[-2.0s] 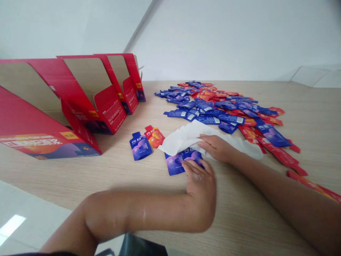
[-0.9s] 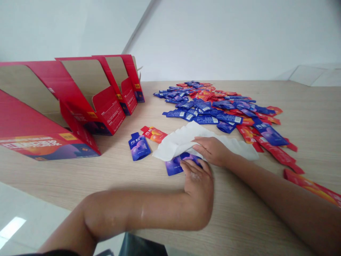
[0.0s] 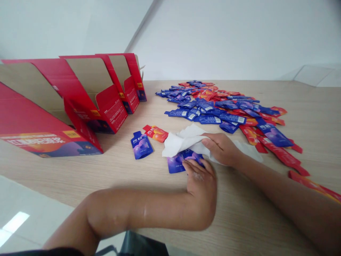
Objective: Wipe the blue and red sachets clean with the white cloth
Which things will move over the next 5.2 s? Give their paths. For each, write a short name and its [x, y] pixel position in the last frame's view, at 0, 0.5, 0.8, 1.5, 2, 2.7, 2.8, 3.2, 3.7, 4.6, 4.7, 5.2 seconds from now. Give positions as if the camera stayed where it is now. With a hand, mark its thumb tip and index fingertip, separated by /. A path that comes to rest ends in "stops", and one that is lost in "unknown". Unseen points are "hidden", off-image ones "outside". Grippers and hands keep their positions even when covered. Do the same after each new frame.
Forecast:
white cloth: [198, 138] [202, 136] [194, 142] [196, 139] [194, 143] [197, 138] [202, 133] [194, 142] [195, 143] [200, 135] [203, 133] [200, 135]
right hand: [201, 142]/[200, 149] [204, 138]/[202, 143] [196, 147]/[196, 153] [196, 145]/[197, 150] [193, 152]/[198, 158] [195, 147]/[199, 152] [200, 142]/[203, 147] [194, 152]/[196, 156] [199, 150]/[196, 154] [199, 144]/[199, 148] [201, 141]/[201, 146] [198, 144]/[201, 150]

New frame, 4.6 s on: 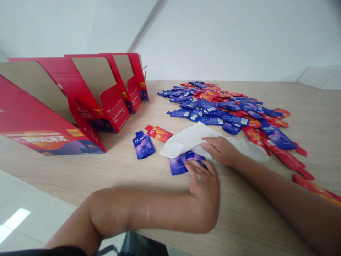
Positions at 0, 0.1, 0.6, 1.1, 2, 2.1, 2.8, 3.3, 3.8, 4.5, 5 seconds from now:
white cloth: [202, 136] [206, 134] [203, 136] [197, 142] [205, 133] [204, 133] [201, 139] [202, 136] stops
right hand: [201, 145]/[202, 149] [204, 142]/[203, 147] [201, 145]/[203, 151] [197, 152]/[200, 158] [203, 141]/[204, 148] [204, 141]/[204, 148] [205, 142]/[203, 148] [206, 141]/[202, 143] [201, 146]/[200, 148] [203, 144]/[201, 146] [201, 144]/[203, 148]

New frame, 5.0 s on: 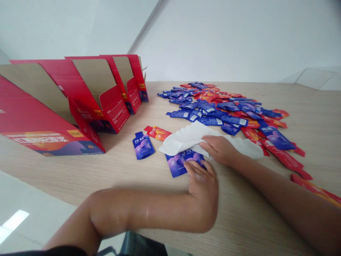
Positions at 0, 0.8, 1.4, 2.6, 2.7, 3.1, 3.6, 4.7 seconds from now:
white cloth: [202, 134] [200, 139] [200, 139] [203, 137] [201, 140] [208, 133] [209, 132] [214, 131]
right hand: [200, 144]/[202, 149] [204, 145]/[204, 151] [198, 154]/[204, 158] [196, 154]/[198, 156] [195, 160]/[194, 161] [198, 148]/[197, 148] [199, 147]/[200, 149] [197, 149]/[199, 150]

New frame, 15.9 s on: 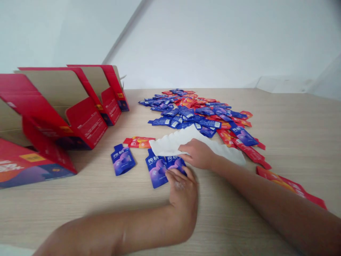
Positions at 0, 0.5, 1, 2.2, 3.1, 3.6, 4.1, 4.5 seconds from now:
white cloth: [194, 137] [195, 137] [195, 136] [190, 143] [198, 139] [252, 117] [252, 147] [252, 147]
blue sachet: [175, 164] [176, 164] [176, 163] [176, 172] [171, 165] [168, 160] [168, 160] [164, 157]
blue sachet: [157, 171] [157, 171] [157, 171] [157, 171] [157, 171] [157, 171] [148, 166] [145, 165]
blue sachet: [208, 132] [208, 132] [208, 132] [208, 132] [208, 132] [208, 132] [205, 131] [202, 136]
left hand: [184, 180]/[182, 167] [186, 180]/[182, 168] [187, 181]/[182, 167] [186, 180]/[182, 168] [176, 175]/[176, 166] [173, 176]/[175, 165] [173, 175]/[175, 164] [171, 171]/[172, 160]
right hand: [179, 158]/[182, 156] [180, 157]/[183, 156] [181, 154]/[183, 153] [178, 165]/[182, 164] [189, 150]/[183, 149] [302, 67]/[302, 62] [204, 133]/[205, 131] [204, 134]/[207, 138]

